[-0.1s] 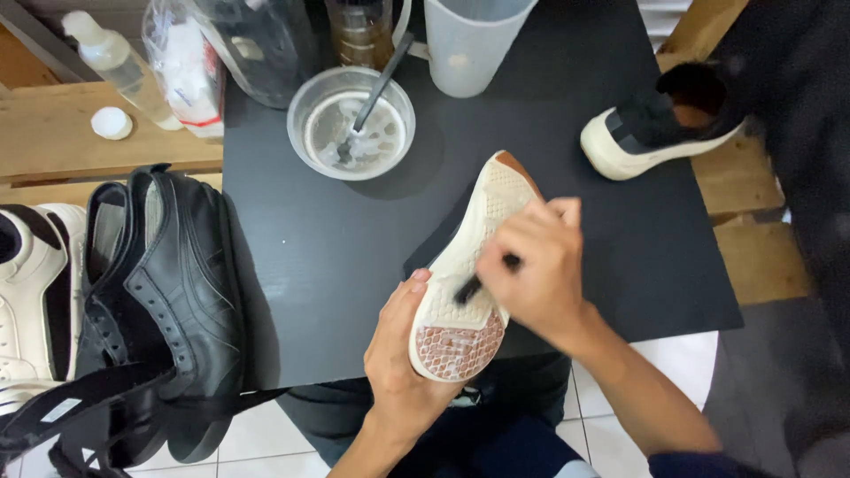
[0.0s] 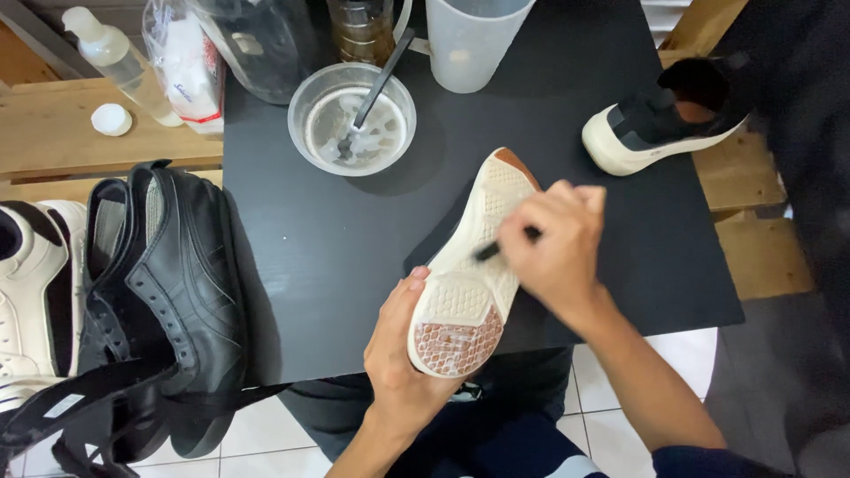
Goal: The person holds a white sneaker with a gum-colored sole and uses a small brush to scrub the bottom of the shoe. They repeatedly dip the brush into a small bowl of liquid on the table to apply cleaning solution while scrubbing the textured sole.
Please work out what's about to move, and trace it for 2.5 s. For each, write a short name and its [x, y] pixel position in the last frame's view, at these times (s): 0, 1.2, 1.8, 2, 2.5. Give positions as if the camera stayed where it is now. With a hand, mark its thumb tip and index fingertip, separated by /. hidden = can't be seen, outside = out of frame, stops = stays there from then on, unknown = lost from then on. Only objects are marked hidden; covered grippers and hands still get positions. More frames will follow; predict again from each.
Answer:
white sneaker with gum sole: [470, 263] [452, 269] [447, 269] stops
small black brush: [505, 243] [523, 240] [404, 300] [400, 318] hidden
left hand: [483, 336]/[417, 284] [464, 346]/[388, 284] [465, 325]/[397, 270] [458, 322]/[397, 271] [458, 339]/[380, 270]
right hand: [521, 215]/[528, 244] [528, 218]/[529, 239] [392, 246]/[439, 281] [387, 258]/[431, 293] [452, 168]/[490, 202]

